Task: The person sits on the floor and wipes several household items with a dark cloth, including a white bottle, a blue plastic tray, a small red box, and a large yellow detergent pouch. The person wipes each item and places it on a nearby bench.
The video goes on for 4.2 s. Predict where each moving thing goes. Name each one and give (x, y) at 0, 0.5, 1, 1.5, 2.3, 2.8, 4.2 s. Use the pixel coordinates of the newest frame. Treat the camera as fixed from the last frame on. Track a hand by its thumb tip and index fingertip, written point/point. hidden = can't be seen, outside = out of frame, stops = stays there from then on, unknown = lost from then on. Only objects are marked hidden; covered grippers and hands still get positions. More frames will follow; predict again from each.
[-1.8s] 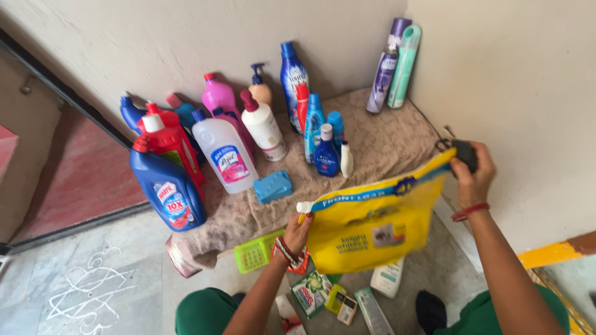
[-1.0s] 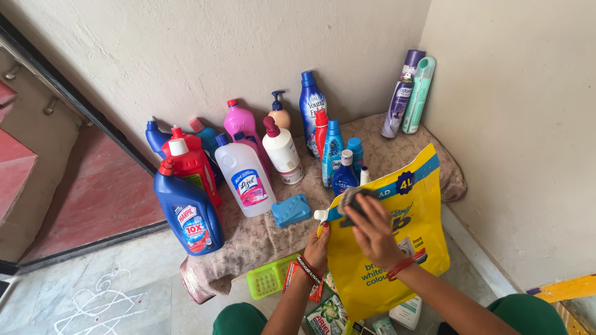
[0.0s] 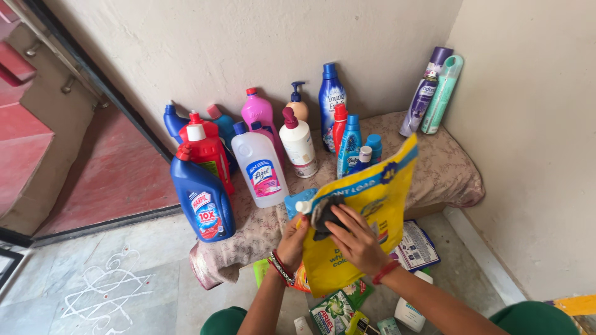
large yellow detergent pouch: (359, 223) (339, 185) (341, 184) (335, 189) (333, 186) (318, 204) (313, 179)
dark wiping cloth: (327, 212) (293, 193) (315, 157) (297, 171) (319, 161) (295, 172) (289, 199)
left hand: (306, 217)/(319, 213) (266, 194)/(281, 189) (269, 187)/(286, 181) (266, 190)/(282, 185) (259, 190)/(277, 185) (274, 201)/(280, 187) (234, 189)/(258, 174)
right hand: (335, 236)/(329, 223) (299, 215)/(293, 199) (320, 177)/(314, 160) (311, 193)/(296, 175) (325, 184)/(317, 165) (299, 193)/(293, 173) (290, 221)/(286, 203)

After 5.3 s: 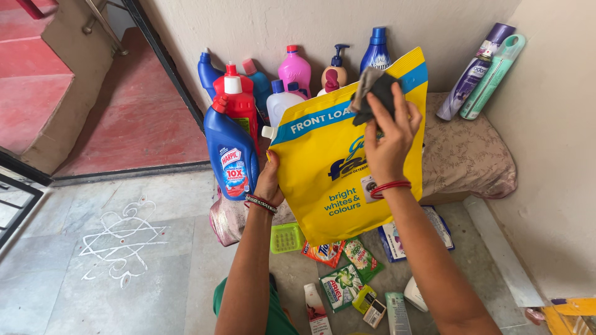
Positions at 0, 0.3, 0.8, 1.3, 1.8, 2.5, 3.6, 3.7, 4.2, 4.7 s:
large yellow detergent pouch: (349, 154) (349, 151) (352, 148) (350, 147) (351, 142) (358, 141) (352, 138) (356, 135) (357, 133) (354, 125)
dark wiping cloth: (374, 95) (380, 95) (404, 104) (390, 122) (401, 135) (348, 173) (302, 180) (303, 189) (358, 171) (334, 190)
left hand: (270, 152)/(291, 143) (269, 154)/(290, 144) (266, 153)/(287, 142) (264, 154)/(287, 143) (261, 154)/(285, 143) (264, 153)/(290, 143) (262, 153)/(287, 143) (259, 152)/(283, 140) (258, 152)/(287, 139) (252, 152)/(281, 138)
right hand: (374, 122)/(369, 97) (380, 119)/(375, 99) (401, 123)/(404, 102) (387, 146)/(386, 126) (391, 151)/(402, 132) (355, 189)/(342, 177) (305, 203)/(290, 190) (311, 211)/(294, 199) (357, 191)/(348, 177) (338, 208)/(327, 195)

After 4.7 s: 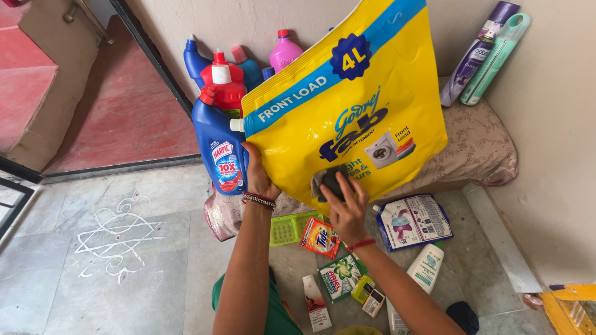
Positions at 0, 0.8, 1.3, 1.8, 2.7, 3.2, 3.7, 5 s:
large yellow detergent pouch: (350, 114) (349, 116) (351, 125) (359, 138) (366, 157) (438, 160) (548, 133) (504, 96)
dark wiping cloth: (331, 181) (379, 153) (391, 145) (444, 134) (467, 155) (556, 165) outside (567, 150)
left hand: (244, 144)/(274, 128) (246, 145)/(275, 130) (251, 145)/(281, 133) (254, 149)/(281, 138) (272, 158)/(282, 143) (339, 175)/(332, 155) (425, 124)/(414, 111) (442, 60)/(430, 51)
right hand: (335, 199)/(323, 187) (375, 171)/(373, 153) (385, 159)/(393, 139) (441, 142)/(464, 121) (445, 156)/(450, 142) (525, 159)/(537, 151) outside (559, 137)/(567, 138)

